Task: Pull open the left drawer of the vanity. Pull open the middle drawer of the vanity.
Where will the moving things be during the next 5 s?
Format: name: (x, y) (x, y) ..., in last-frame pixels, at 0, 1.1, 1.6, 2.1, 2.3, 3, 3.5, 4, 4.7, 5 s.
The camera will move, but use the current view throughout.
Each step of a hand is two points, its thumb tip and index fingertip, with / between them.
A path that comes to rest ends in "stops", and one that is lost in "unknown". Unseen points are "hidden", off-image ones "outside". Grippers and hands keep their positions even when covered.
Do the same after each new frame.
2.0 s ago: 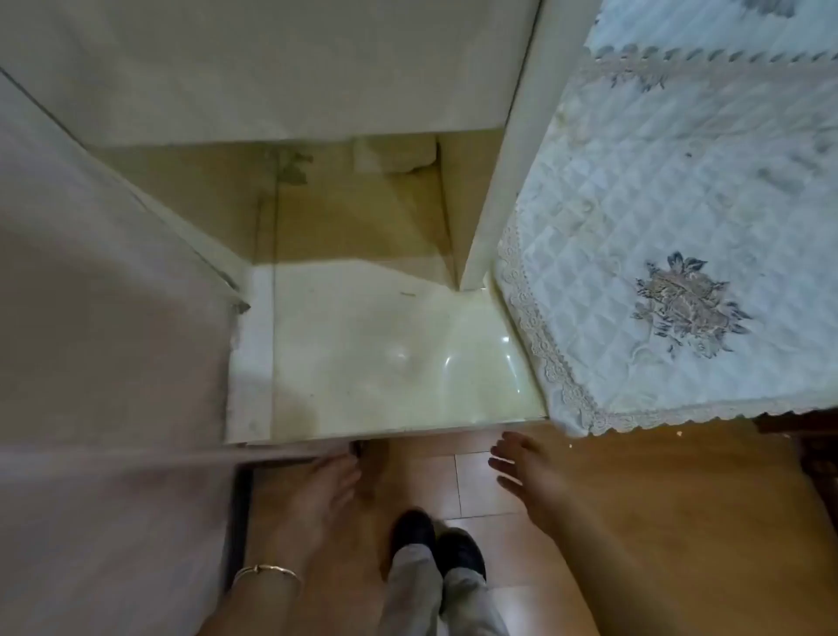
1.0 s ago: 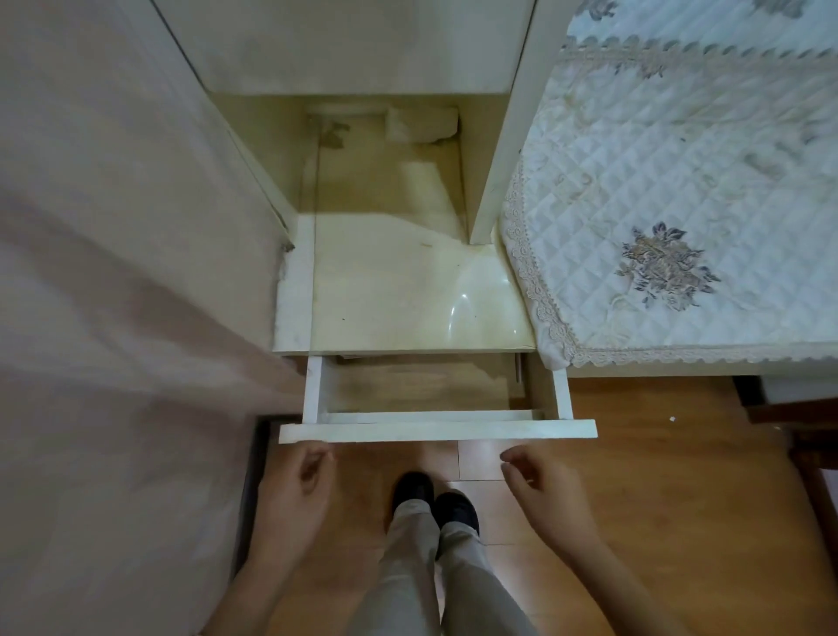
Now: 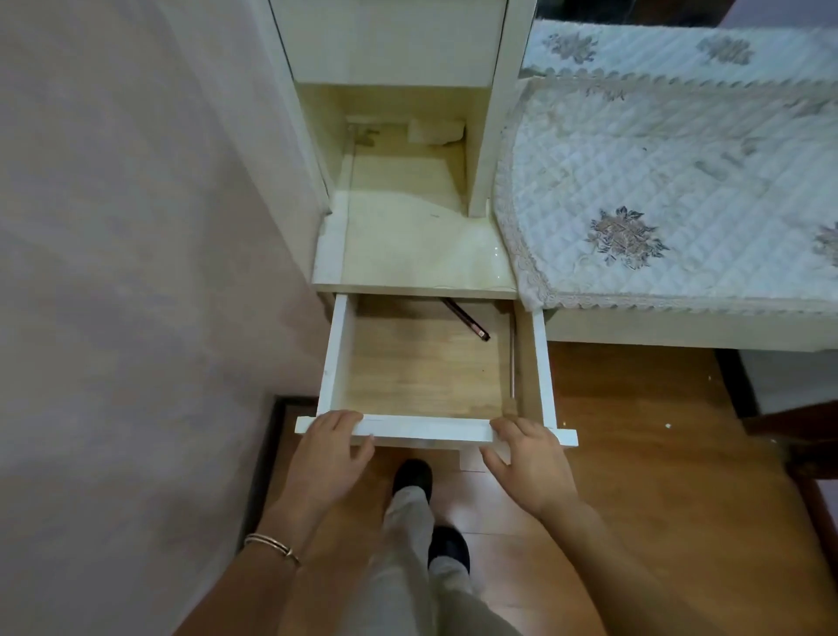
small white drawer with wooden bottom: (436, 367) (431, 389) stops
wide white drawer: hidden (682, 330) (682, 330) (682, 330) (682, 330) (681, 340) (681, 347) (702, 360) (706, 362) (703, 380)
left hand: (370, 431)/(359, 411) (329, 629)/(333, 621) unknown
right hand: (483, 444)/(490, 421) outside unknown

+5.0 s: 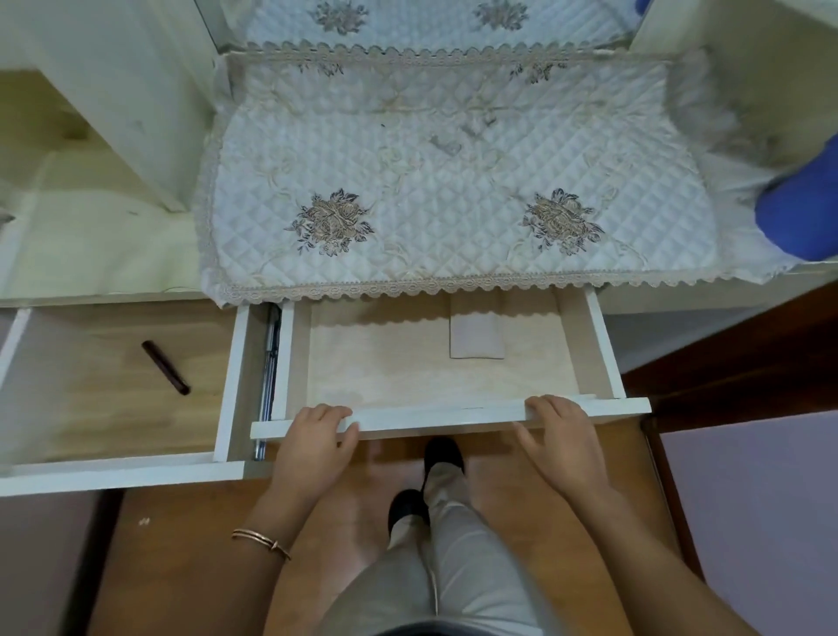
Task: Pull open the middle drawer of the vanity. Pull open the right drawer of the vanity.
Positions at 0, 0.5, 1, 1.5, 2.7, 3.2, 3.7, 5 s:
wide white drawer: (445, 361) (450, 391) (451, 399) stops
small white drawer with wooden bottom: (687, 296) (687, 296) (687, 296) (687, 296) (687, 296) (687, 296) hidden (761, 322)
left hand: (353, 418)/(348, 404) (342, 479)/(347, 484) (355, 517)/(359, 521) (461, 596)/(457, 625) (719, 481)/(713, 488) (672, 370)/(669, 372) (613, 331)/(619, 334) (719, 361)/(691, 353)
right hand: (518, 427)/(528, 409) (531, 476)/(537, 466) (552, 519)/(547, 491) outside outside (812, 376)/(795, 375) (728, 311)/(722, 304) (817, 357)/(803, 342)

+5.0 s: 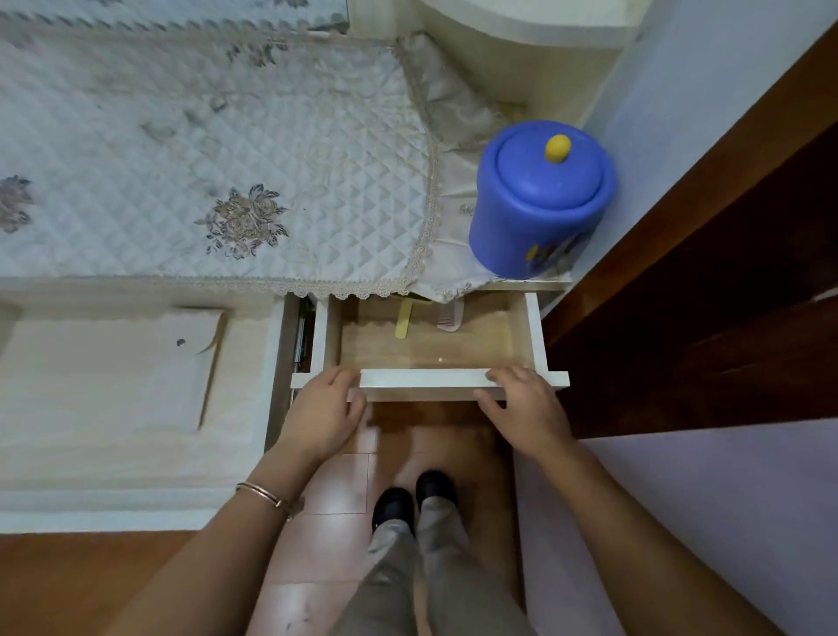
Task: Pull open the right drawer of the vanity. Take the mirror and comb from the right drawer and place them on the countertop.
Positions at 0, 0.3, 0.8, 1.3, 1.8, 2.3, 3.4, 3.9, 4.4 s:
small white drawer with wooden bottom: (429, 344) (429, 366) (433, 389) (428, 377) stops
yellow hand mirror: (407, 312) (407, 312) (407, 312) (407, 312) (411, 343) (407, 336) (322, 192) (326, 199) (326, 199)
white comb: (452, 315) (452, 315) (452, 315) (452, 315) (450, 342) (449, 350) (374, 198) (378, 208) (381, 212)
left hand: (362, 385)/(357, 374) (358, 417)/(356, 409) (354, 448)/(348, 461) (389, 395)/(385, 402) (411, 387)/(386, 383) (412, 383)/(409, 378) (321, 229)/(316, 229) (280, 250)/(287, 247) (108, 416)/(114, 406)
right hand: (478, 386)/(489, 368) (481, 417)/(491, 401) (488, 456)/(494, 454) (464, 401)/(466, 410) (444, 359)/(468, 339) (453, 365)/(461, 361) (385, 203)/(388, 197) (384, 219)/(395, 198) (216, 364)/(228, 343)

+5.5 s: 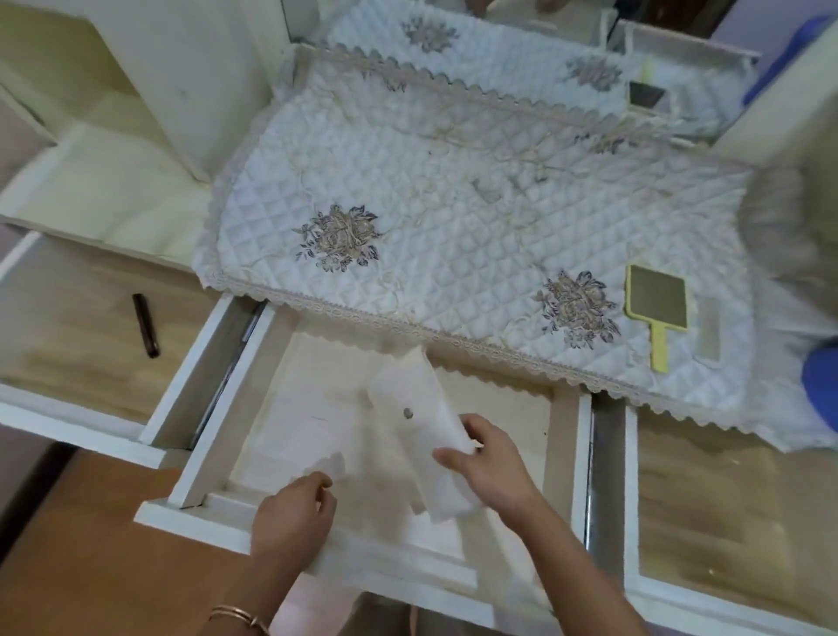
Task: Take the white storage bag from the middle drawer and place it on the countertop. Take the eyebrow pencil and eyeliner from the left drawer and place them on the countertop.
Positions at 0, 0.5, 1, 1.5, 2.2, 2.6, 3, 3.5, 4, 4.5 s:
white snap pouch: (426, 435) (475, 264) (476, 256) stops
black eyeliner pen: (145, 325) (145, 325) (145, 325) (145, 325) (145, 325) (145, 325) (145, 325) (144, 324) (133, 328) (92, 270)
thin silver-pink eyebrow pencil: hidden hidden hidden hidden (246, 347) (246, 347) (246, 347) (248, 342) (218, 348) (199, 283)
left hand: (326, 484)/(331, 473) (289, 482)/(295, 471) (289, 480)/(295, 471) (248, 520)/(257, 501) outside outside outside (136, 300)/(127, 319) (139, 313)/(131, 315) (97, 265)/(78, 247)
right hand: (434, 450)/(439, 429) (484, 264)/(506, 252) (488, 262)/(506, 249) (408, 436)/(407, 403) (120, 629)/(153, 586) (27, 549)/(65, 520) (47, 341)/(76, 328) (188, 360)/(219, 340) (172, 359)/(188, 356) (146, 310)/(145, 295)

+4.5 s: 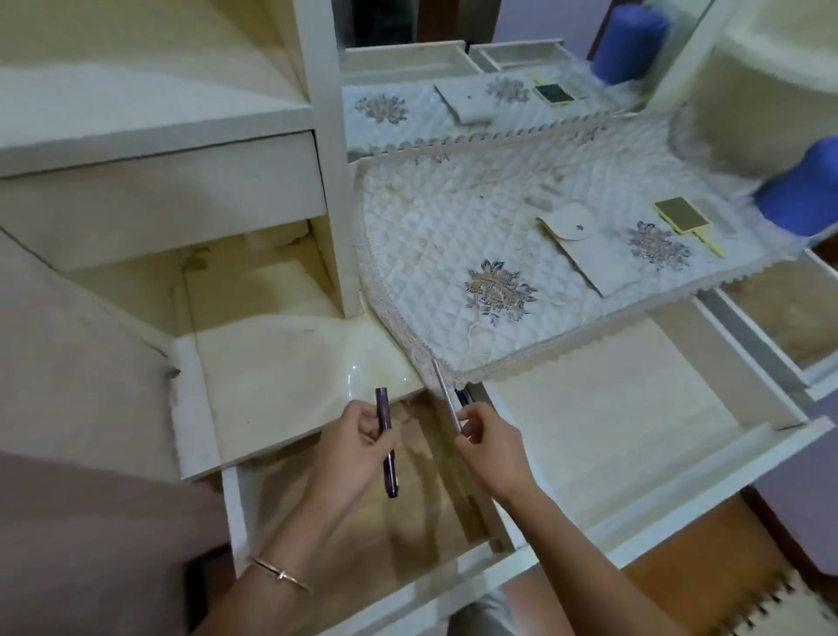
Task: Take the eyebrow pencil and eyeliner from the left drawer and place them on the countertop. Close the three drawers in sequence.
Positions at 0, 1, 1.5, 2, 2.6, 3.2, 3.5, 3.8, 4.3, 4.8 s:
small white drawer with wooden bottom: (373, 511) (373, 511) (373, 511) (375, 515) (360, 465) (341, 440) (345, 432) (335, 442) stops
black eyeliner pen: (386, 442) (478, 278) stops
thin silver-pink eyebrow pencil: (446, 395) (515, 256) (524, 268) stops
left hand: (394, 432)/(387, 424) (483, 261)/(467, 261) (442, 324)/(436, 319) outside (330, 562)/(298, 494) (298, 465)/(276, 416) (308, 454)/(292, 426) (435, 538)/(442, 529) (680, 562)/(651, 532) (640, 511)/(612, 484)
right hand: (461, 438)/(456, 425) (536, 271)/(527, 271) (529, 305)/(522, 291) outside/(461, 598) (436, 514)/(412, 441) (409, 433)/(384, 385) (406, 419)/(390, 392) (546, 535)/(534, 515) (729, 528)/(726, 485) (725, 472)/(717, 427)

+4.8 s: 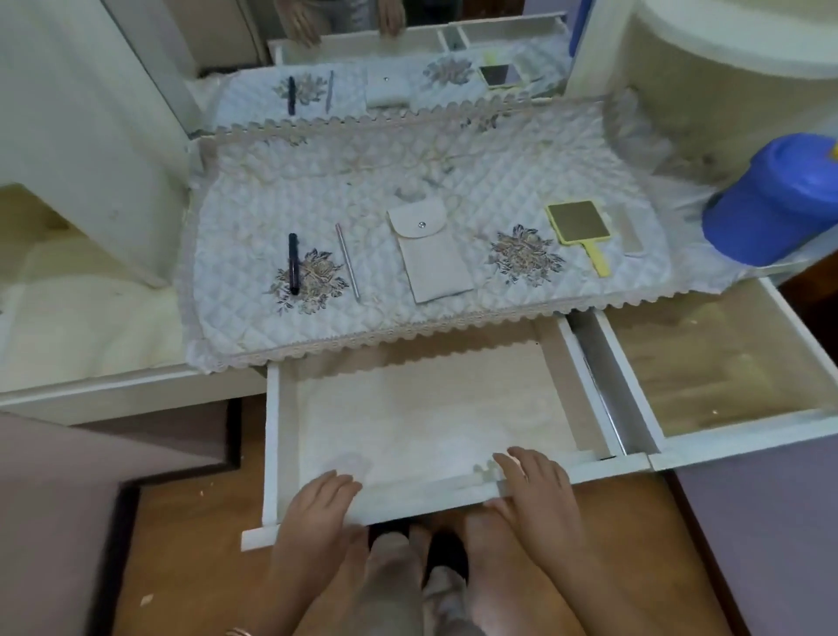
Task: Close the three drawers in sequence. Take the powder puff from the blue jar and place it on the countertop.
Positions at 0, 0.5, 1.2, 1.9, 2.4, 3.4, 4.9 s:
wide white drawer: (439, 426) (423, 369) (420, 362) (438, 353) (438, 353) hidden hidden
small white drawer with wooden bottom: (720, 367) (720, 367) (720, 367) (709, 367) (704, 364) (665, 314) hidden
blue jar lid with yellow knob: (812, 167) (812, 167) (812, 167) (812, 167) (812, 167) (812, 167) outside
left hand: (362, 535)/(354, 501) (343, 396)/(334, 327) (360, 351)/(354, 318) (680, 429)/(669, 409) (724, 461)/(721, 442) (626, 310)/(634, 271) (831, 149)/(814, 132)
right hand: (483, 522)/(496, 471) (456, 379)/(473, 303) (458, 339)/(469, 298) (773, 439)/(780, 431) (797, 480)/(800, 439) (731, 295)/(727, 271) outside

